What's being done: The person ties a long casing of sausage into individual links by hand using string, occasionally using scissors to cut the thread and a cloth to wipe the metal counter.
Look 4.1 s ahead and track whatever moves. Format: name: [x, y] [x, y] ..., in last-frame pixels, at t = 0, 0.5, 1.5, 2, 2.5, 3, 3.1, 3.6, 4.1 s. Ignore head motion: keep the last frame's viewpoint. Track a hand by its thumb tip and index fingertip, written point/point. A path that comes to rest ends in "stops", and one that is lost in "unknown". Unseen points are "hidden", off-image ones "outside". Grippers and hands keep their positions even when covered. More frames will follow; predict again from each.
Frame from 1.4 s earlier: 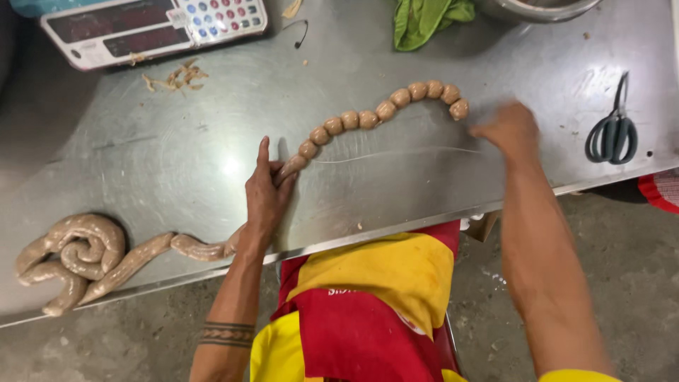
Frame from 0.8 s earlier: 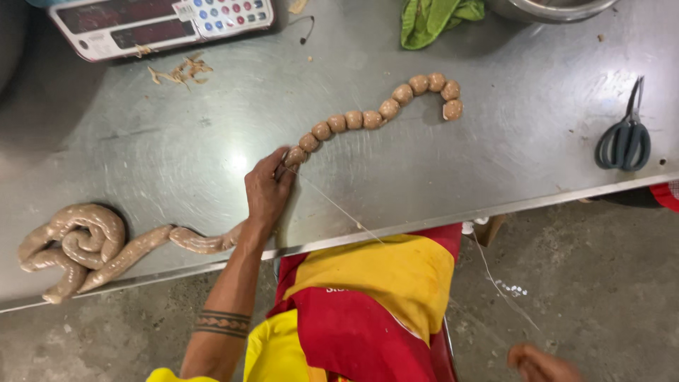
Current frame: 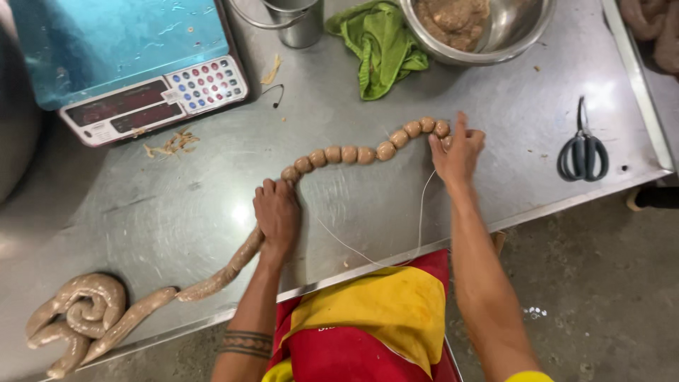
long partly linked sausage: [289, 176] [288, 154] [282, 165] [283, 198] [293, 214] [290, 179] [293, 182] [285, 171] [281, 200]
thin white string: [382, 264] [429, 234] [372, 240] [398, 214] [290, 248] [376, 253] [471, 299] [385, 255] [356, 241]
left hand: [289, 184]/[285, 190] [278, 159]/[280, 175] [279, 176]/[275, 183] [272, 222]/[271, 195] [301, 225]/[286, 194] [289, 200]/[289, 168] [291, 199]/[293, 171] [291, 195]/[276, 163] [266, 222]/[262, 213]
right hand: [433, 141]/[461, 113] [652, 363]/[647, 357] [524, 358]/[515, 349] [596, 235]/[612, 221] [308, 311]/[297, 260] [529, 357]/[520, 354] [545, 344]/[537, 338] [560, 318]/[553, 289] [543, 130]/[591, 131]

